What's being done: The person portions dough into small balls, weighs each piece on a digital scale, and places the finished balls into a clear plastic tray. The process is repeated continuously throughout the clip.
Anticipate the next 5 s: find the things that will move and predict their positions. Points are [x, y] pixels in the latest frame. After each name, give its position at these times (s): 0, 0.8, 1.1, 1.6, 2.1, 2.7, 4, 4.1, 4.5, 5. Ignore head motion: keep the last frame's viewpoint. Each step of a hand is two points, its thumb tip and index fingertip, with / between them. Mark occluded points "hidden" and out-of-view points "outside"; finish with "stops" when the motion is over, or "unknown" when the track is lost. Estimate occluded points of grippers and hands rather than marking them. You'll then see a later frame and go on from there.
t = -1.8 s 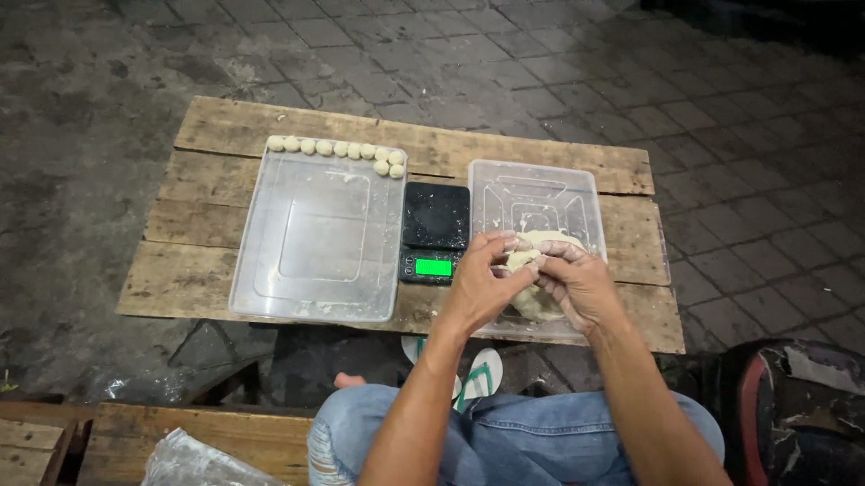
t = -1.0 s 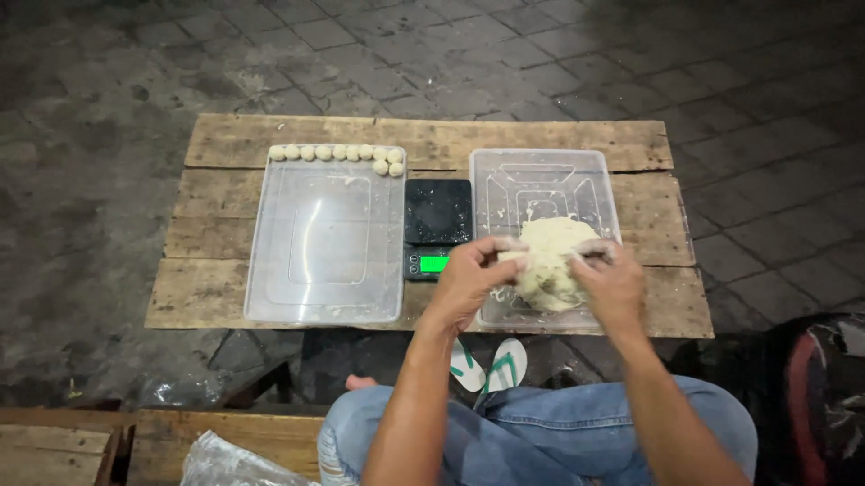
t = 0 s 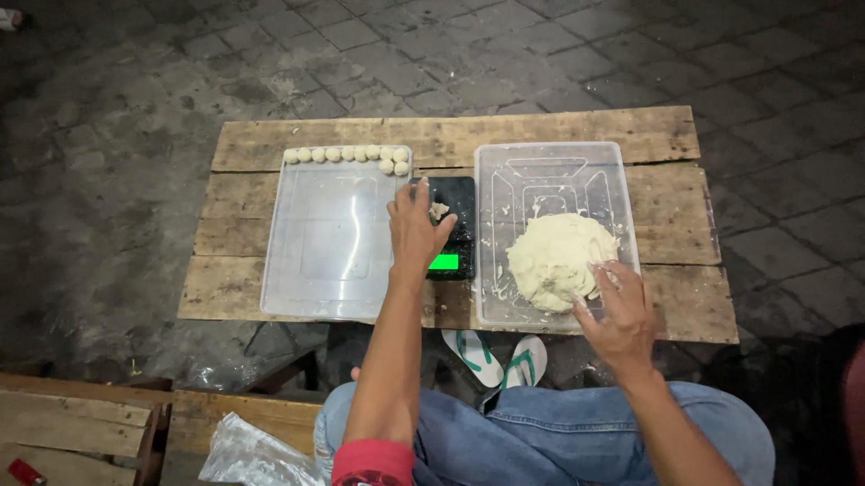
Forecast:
small dough ball: [438, 211] [438, 211] [438, 211] [437, 211] [459, 219] [563, 367] hidden hidden hidden hidden
left hand: [451, 220]/[425, 184] [562, 325]/[577, 296] [561, 317]/[571, 292] [437, 222]/[420, 205] [463, 234]/[459, 218] [548, 427]/[496, 368] [535, 260]/[524, 250] [535, 254]/[552, 263] [519, 237]/[554, 226] [491, 230]/[525, 227]
right hand: [579, 296]/[596, 274] [586, 301]/[610, 276] [593, 299]/[618, 277] [615, 306]/[634, 284] [601, 317]/[611, 298] [562, 305]/[541, 294] [522, 265]/[518, 224] [528, 262]/[523, 221] [505, 276]/[495, 231] [487, 294]/[467, 240]

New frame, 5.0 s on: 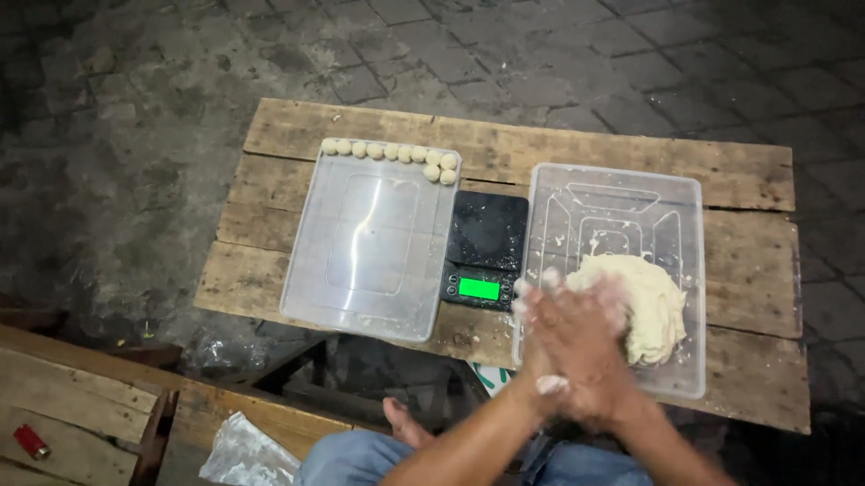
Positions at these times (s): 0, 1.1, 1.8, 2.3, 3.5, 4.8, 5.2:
left hand: [549, 280]/[590, 282] [585, 320]/[588, 310] [410, 182]/[410, 162] [403, 181]/[398, 159] [643, 354]/[672, 328] [627, 331]/[609, 334] [628, 323]/[612, 318]
right hand: [549, 377]/[530, 304] [590, 313]/[601, 265] [685, 323]/[702, 297] [705, 325]/[718, 301] [658, 353]/[656, 309] [653, 354]/[663, 317] [623, 342]/[634, 310]

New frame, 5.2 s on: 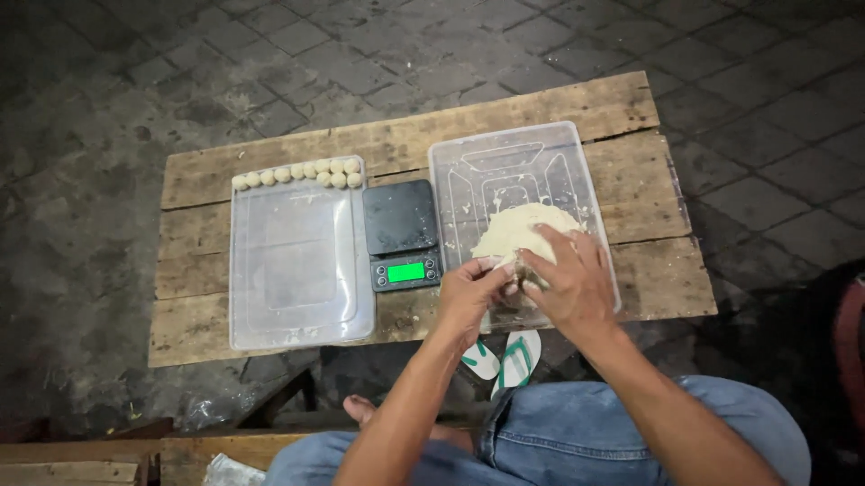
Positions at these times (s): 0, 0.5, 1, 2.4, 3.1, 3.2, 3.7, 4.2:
small dough ball: hidden hidden [514, 264] [525, 255] [553, 248] [522, 273] [495, 260] [396, 220]
left hand: [514, 264]/[506, 264] [500, 286]/[483, 222] [522, 276]/[514, 263] [517, 262]/[513, 248] [482, 247]/[456, 211] [480, 239]/[488, 222] [506, 265]/[501, 237] [404, 226]/[389, 213]
right hand: [526, 282]/[524, 252] [519, 271]/[518, 257] [524, 270]/[522, 260] [529, 267]/[535, 245] [533, 263]/[543, 246] [512, 277]/[523, 265] [521, 271]/[539, 236] [531, 259]/[532, 249]

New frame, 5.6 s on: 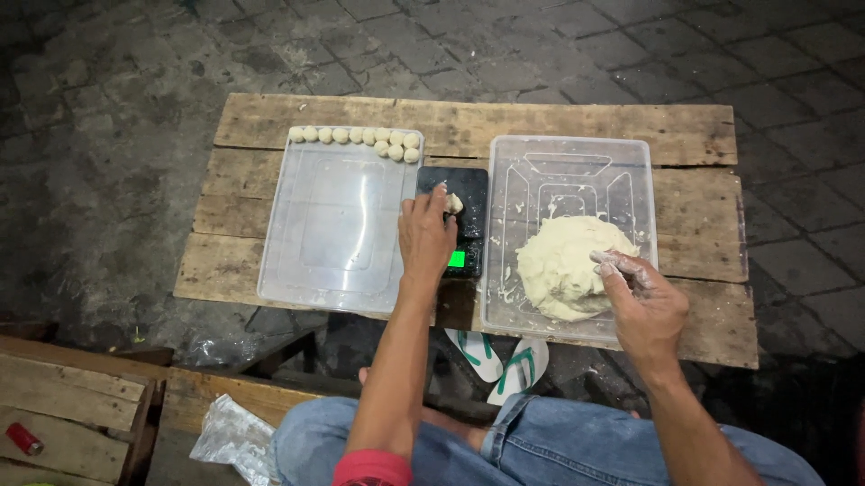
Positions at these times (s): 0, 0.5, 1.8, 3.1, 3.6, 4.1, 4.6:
left hand: [451, 221]/[445, 193] [564, 320]/[553, 303] [584, 291]/[590, 281] [454, 209]/[449, 204] [461, 219]/[450, 203] [442, 206]/[442, 195] [452, 200]/[449, 196]
right hand: [604, 266]/[605, 255] [614, 260]/[622, 251] [613, 283]/[614, 264] [593, 290]/[601, 269] stops

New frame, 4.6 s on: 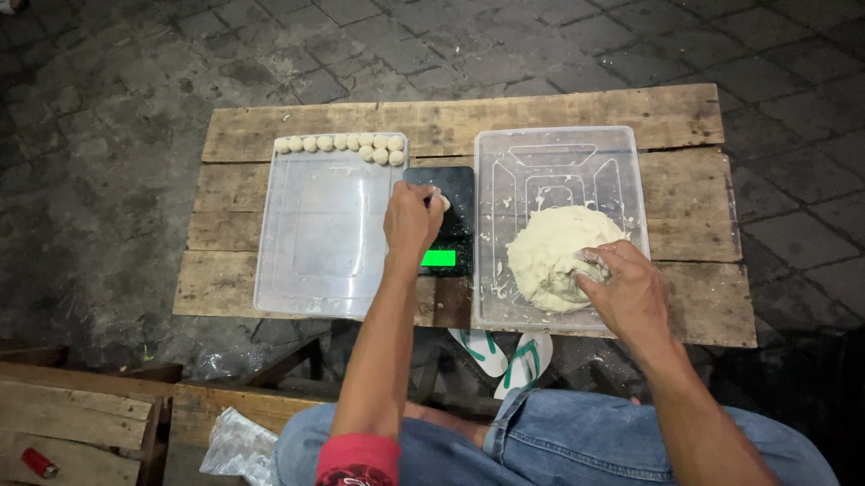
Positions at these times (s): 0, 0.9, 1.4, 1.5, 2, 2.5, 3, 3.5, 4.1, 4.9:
small dough ball: [442, 203] [444, 202] [438, 204] [438, 204] [438, 204] [438, 204] [438, 204] [439, 203] [451, 208] [545, 232]
left hand: [436, 199]/[434, 194] [445, 207]/[434, 199] [429, 200]/[426, 185] [427, 205]/[423, 197] [565, 313]/[558, 302] [554, 302]/[545, 299] [497, 253]/[498, 248] [429, 207]/[418, 195] [449, 214]/[443, 206] [524, 239]/[526, 224]
right hand: [580, 279]/[585, 257] [581, 278]/[586, 258] [579, 280]/[585, 259] [579, 281]/[586, 259] [592, 259]/[599, 232] [571, 260]/[575, 249] [569, 259]/[573, 257] [570, 259]/[576, 255] [560, 263]/[565, 252] [550, 231]/[548, 239]

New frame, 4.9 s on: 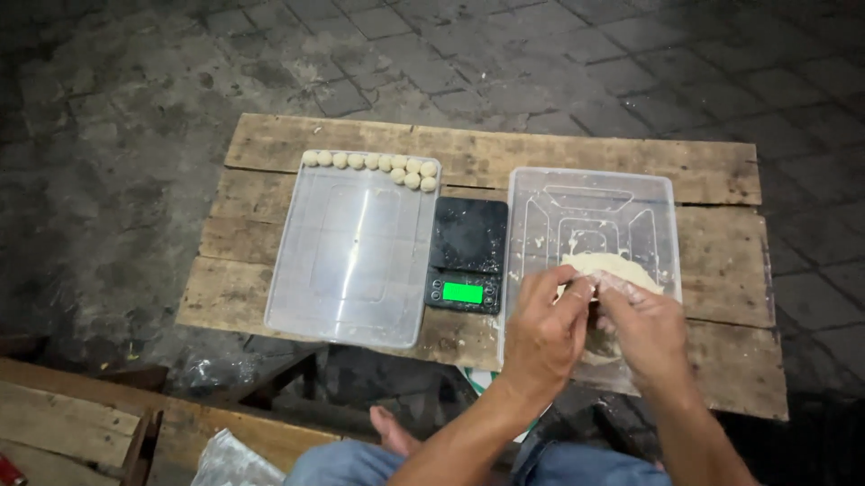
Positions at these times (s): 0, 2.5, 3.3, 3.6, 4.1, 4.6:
small dough ball: [589, 282] hidden hidden hidden hidden [525, 264]
left hand: [585, 297]/[589, 282] [539, 268]/[579, 281] [579, 294]/[592, 309] [561, 331]/[568, 285] [563, 273]/[581, 279] [536, 259]/[533, 240]
right hand: [597, 283]/[593, 291] [560, 340]/[561, 293] [580, 304]/[568, 262] [530, 332]/[514, 278] [558, 297]/[560, 248] [649, 263]/[663, 245]

